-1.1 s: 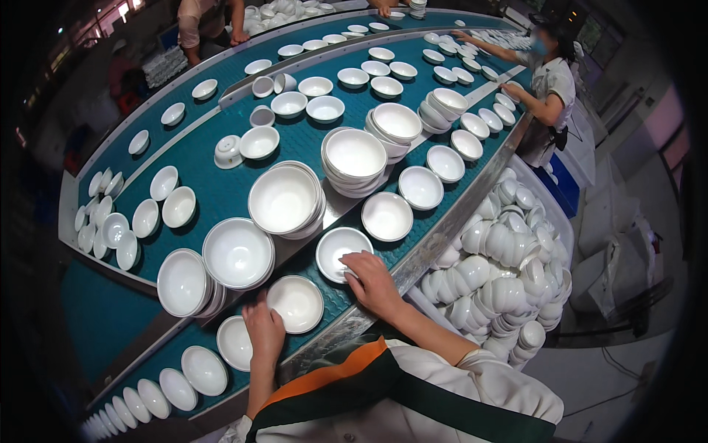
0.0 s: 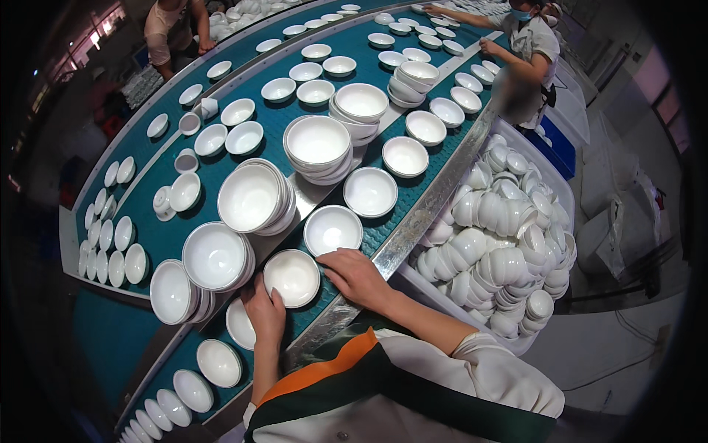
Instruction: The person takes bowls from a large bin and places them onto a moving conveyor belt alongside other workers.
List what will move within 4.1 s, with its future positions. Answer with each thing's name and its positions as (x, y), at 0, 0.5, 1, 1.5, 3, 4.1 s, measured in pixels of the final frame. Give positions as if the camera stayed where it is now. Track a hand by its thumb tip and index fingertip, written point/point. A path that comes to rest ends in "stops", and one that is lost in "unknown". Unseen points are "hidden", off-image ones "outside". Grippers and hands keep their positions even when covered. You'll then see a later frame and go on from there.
white ceramic bowl: (426, 127) (426, 127) (426, 127) (406, 157) (363, 225) (316, 278)
white ceramic bowl: (333, 231) (322, 246) (298, 275) (285, 290) (241, 350) hidden
left hand: (277, 293)/(260, 274) (301, 283)/(281, 263) (280, 290)/(262, 272) (331, 262)/(321, 245) (328, 238)/(319, 230) (376, 211)/(365, 191)
right hand: (329, 273)/(322, 259) (341, 253)/(334, 238) (395, 200)/(393, 185) (411, 170)/(417, 168) (427, 206)/(414, 196) (446, 166)/(443, 153)

